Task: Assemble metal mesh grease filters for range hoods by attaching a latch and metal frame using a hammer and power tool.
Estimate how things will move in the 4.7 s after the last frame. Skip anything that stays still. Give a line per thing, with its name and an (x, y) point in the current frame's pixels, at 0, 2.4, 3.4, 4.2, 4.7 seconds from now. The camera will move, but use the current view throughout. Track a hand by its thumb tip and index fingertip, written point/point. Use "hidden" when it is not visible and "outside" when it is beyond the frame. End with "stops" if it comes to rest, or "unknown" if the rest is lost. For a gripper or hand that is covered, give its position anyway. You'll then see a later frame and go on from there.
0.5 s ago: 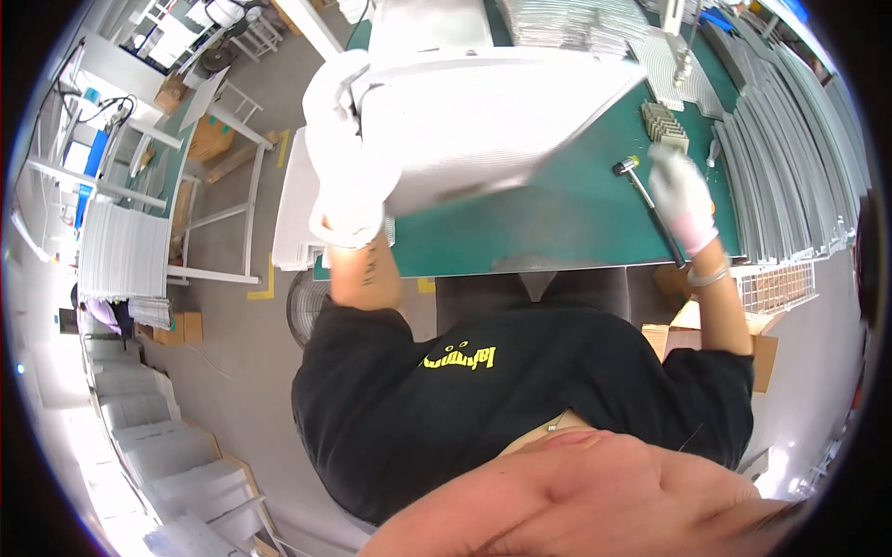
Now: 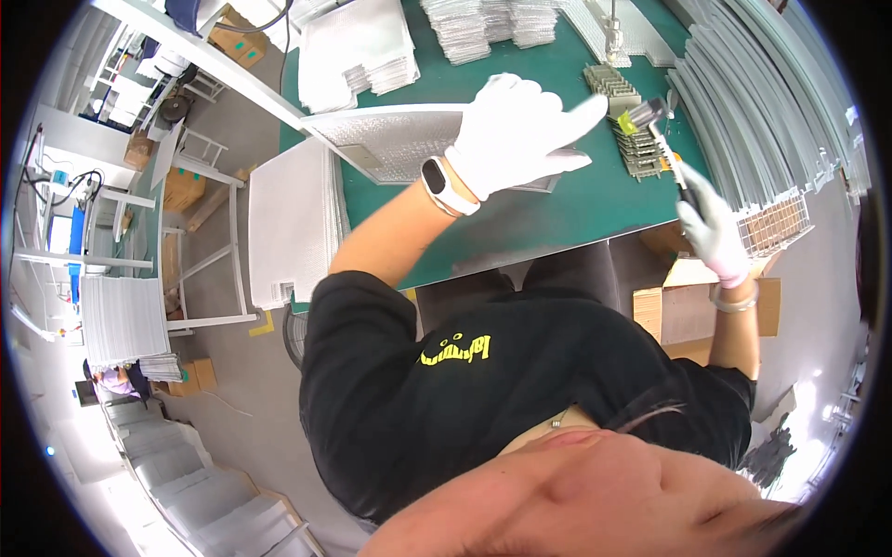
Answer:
metal mesh grease filter: (432, 143) (438, 138) (414, 161) (453, 217) (553, 275)
black-handled hammer: (672, 162) (607, 180) stops
power screwdriver with white screw feeder: (613, 28) (493, 49) (462, 75) (515, 68) (515, 104)
left hand: (578, 154)/(592, 100) (582, 122)/(575, 116) (578, 131)/(569, 125) (462, 316)/(462, 306) (520, 240)/(509, 227)
right hand: (685, 202)/(680, 163) outside outside unknown

